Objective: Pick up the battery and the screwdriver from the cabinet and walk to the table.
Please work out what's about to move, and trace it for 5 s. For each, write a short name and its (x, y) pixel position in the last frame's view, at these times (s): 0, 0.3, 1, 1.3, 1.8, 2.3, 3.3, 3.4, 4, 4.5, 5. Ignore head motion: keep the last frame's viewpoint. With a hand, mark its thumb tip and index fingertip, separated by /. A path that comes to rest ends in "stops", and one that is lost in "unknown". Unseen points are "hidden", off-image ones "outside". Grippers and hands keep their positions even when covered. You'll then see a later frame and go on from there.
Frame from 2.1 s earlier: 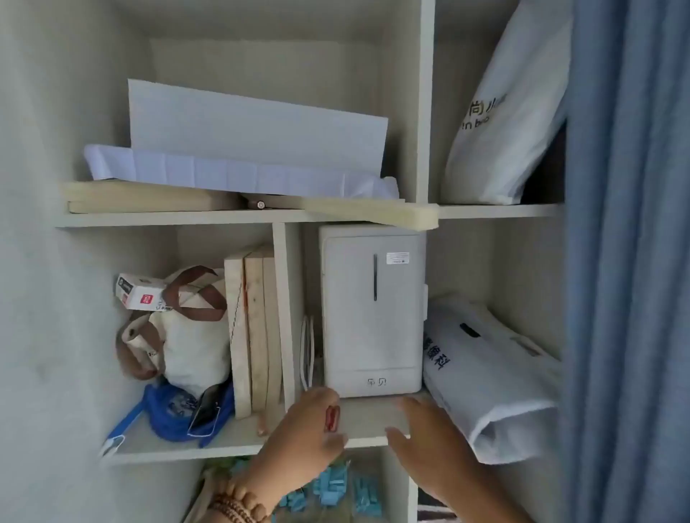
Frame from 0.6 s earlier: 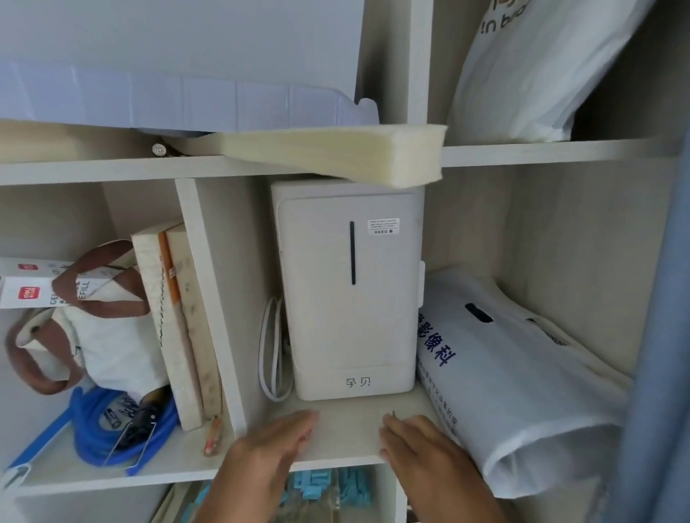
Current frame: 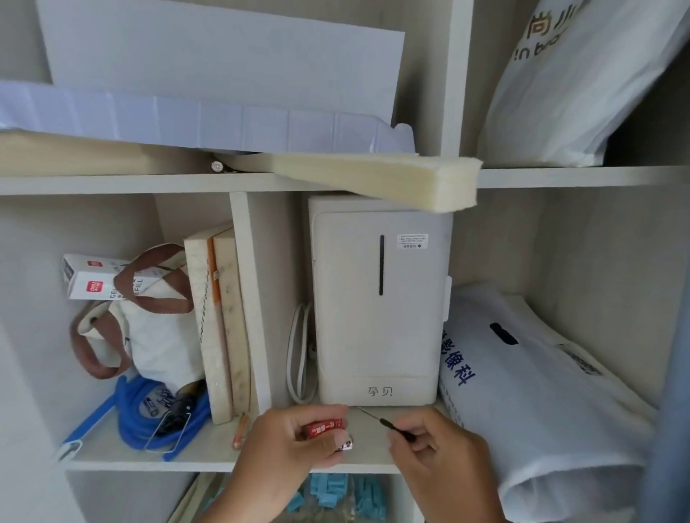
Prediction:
bunch of red and blue batteries: (327, 430) (269, 469) hidden hidden hidden hidden hidden hidden hidden hidden hidden
small black screwdriver: (395, 428) (347, 449) outside hidden hidden hidden hidden hidden hidden hidden hidden
left hand: (345, 445)/(348, 417) (293, 479)/(297, 445) unknown
right hand: (389, 445)/(392, 428) (347, 471)/(347, 472) outside unknown

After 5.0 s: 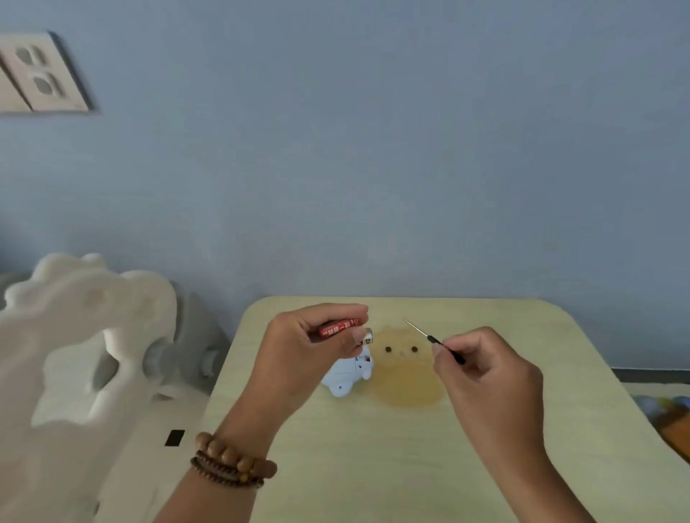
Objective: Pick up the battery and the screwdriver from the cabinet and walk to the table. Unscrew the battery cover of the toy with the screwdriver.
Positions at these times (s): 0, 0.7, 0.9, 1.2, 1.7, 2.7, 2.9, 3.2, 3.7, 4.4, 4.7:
bunch of red and blue batteries: (340, 329) (367, 303) (372, 325) (352, 379) (342, 402) (323, 444) (332, 448) (342, 443) (332, 448) (317, 457) (310, 459)
small black screwdriver: (437, 343) (432, 299) (440, 339) (451, 397) (444, 457) stops
left hand: (358, 330)/(359, 310) (378, 306)/(381, 291) (385, 328)/(388, 312) (368, 384)/(381, 372) (302, 447)/(313, 430) (320, 481)/(316, 402) (342, 492)/(340, 409) (355, 479)/(369, 436) (347, 466)/(350, 436) (328, 469)/(333, 437) (317, 468)/(330, 439)
right hand: (436, 353)/(442, 358) (434, 306)/(438, 307) (440, 347)/(445, 349) (448, 406)/(456, 416) (444, 487)/(454, 492) (438, 474)/(448, 478) stops

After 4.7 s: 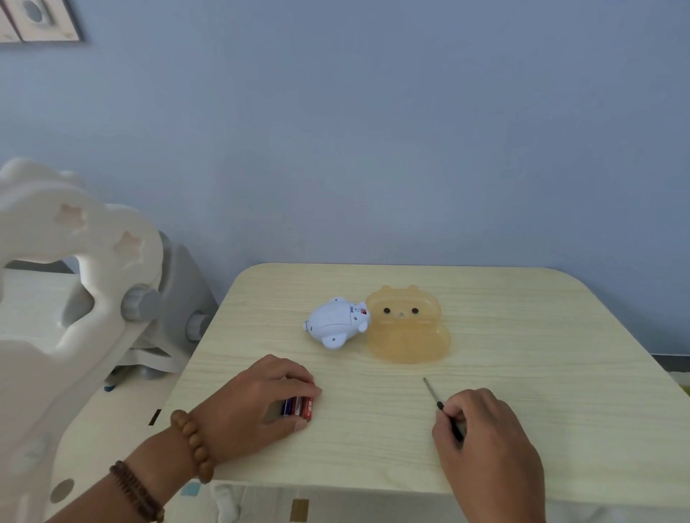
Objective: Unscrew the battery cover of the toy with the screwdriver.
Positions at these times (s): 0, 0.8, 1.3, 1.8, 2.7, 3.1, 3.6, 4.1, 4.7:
small black screwdriver: (442, 408) (444, 409) (444, 407) (460, 395) (438, 376) (443, 375) (443, 377) (429, 371) (429, 378)
pale blue plastic toy: (336, 322) (336, 322) (346, 321) (373, 344) (389, 398) (389, 396) (391, 396) stops
left hand: (305, 419)/(321, 390) (299, 428)/(319, 388) (362, 351)/(354, 292) (400, 376)/(392, 312) (422, 452)/(409, 367) (424, 450)/(409, 365) (424, 450)/(411, 365) (428, 451)/(411, 364) (433, 443)/(415, 362)
right hand: (437, 429)/(449, 431) (437, 435)/(449, 433) (440, 436)/(451, 433) (461, 401)/(462, 406) (441, 375)/(427, 371) (448, 375)/(434, 374) (449, 376)/(437, 376) (419, 353)/(425, 351) (422, 361)/(434, 355)

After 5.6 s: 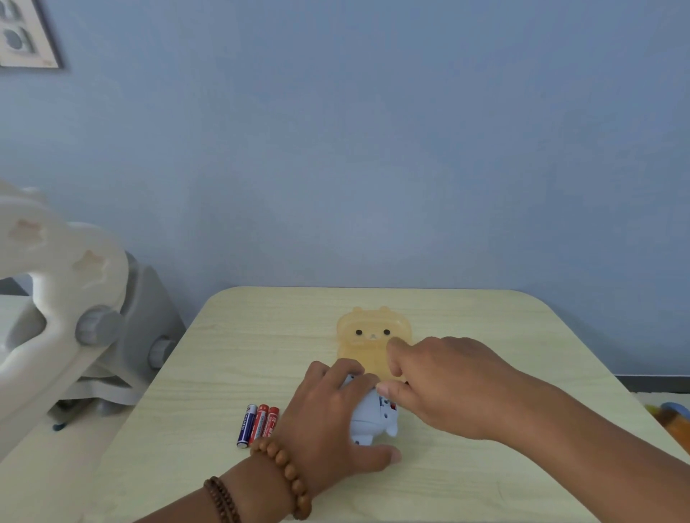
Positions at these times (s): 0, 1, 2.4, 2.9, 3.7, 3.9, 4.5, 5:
small black screwdriver: hidden (408, 388) (506, 402) (513, 424) stops
pale blue plastic toy: (365, 413) (369, 414) (369, 414) (367, 413) (378, 411) (381, 411) (383, 412) (374, 422)
left hand: (403, 459)/(387, 382) (408, 461)/(390, 383) (405, 454)/(387, 383) (392, 451)/(381, 377) (402, 400)/(386, 387) (402, 395)/(385, 383) (398, 386)/(383, 377) (401, 421)/(391, 379)
right hand: (382, 380)/(401, 372) (406, 387)/(404, 385) (502, 393)/(517, 417) (384, 466)/(378, 385) (383, 452)/(376, 405) (383, 453)/(378, 406) (392, 452)/(378, 404) (387, 456)/(380, 402)

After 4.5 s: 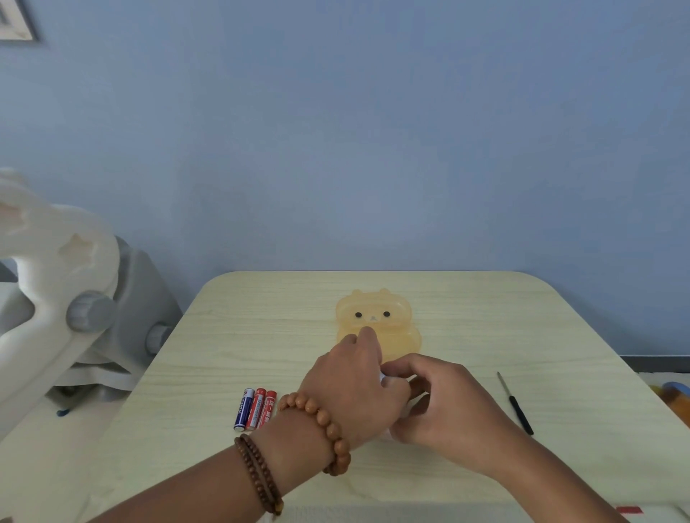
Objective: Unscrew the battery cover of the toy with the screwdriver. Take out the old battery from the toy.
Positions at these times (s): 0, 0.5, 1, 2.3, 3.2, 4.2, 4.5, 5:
pale blue plastic toy: (382, 395) (372, 404) (368, 410) (360, 403) (367, 412) (365, 406) (358, 405) (359, 405)
pale blue battery cover: hidden (371, 384) (367, 367) (215, 389) stops
orange AA battery: hidden hidden hidden (362, 385) (370, 385) (372, 361) (337, 314) (351, 329)
left hand: (397, 368)/(381, 359) (400, 403)/(389, 361) (402, 369)/(374, 334) (274, 326)/(225, 333) (385, 381)/(355, 366) (383, 358)/(377, 356) (343, 317)/(351, 307) (363, 351)/(363, 310)
right hand: (390, 434)/(376, 386) (386, 438)/(378, 385) (386, 441)/(380, 389) (387, 446)/(380, 391) (390, 444)/(373, 393) (385, 448)/(378, 396) (383, 452)/(377, 398) (386, 453)/(378, 396)

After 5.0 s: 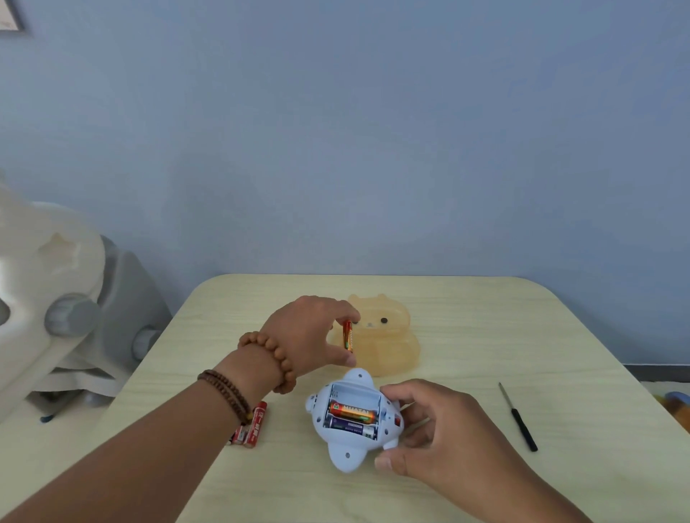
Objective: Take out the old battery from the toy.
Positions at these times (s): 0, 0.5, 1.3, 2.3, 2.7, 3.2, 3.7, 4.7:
pale blue plastic toy: (354, 418) (353, 417) (356, 418) (361, 421) (361, 424) (366, 428) (372, 425) (373, 420)
orange AA battery: (347, 336) (344, 351) stops
orange AA battery: (353, 412) (353, 412) (353, 412) (368, 421) (366, 424) (364, 428) (399, 363) (357, 351)
left hand: (359, 359)/(360, 316) (355, 363)/(355, 340) (347, 350)/(345, 331) (367, 465)/(358, 383) (368, 470)/(358, 392) (369, 469)/(362, 390) (369, 467)/(361, 383) (371, 462)/(364, 379)
right hand: (382, 471)/(373, 408) (382, 469)/(374, 405) (383, 469)/(375, 407) (344, 407)/(372, 394) (338, 405)/(376, 396) (351, 423)/(347, 407) (401, 348)/(390, 325) (358, 370)/(346, 334)

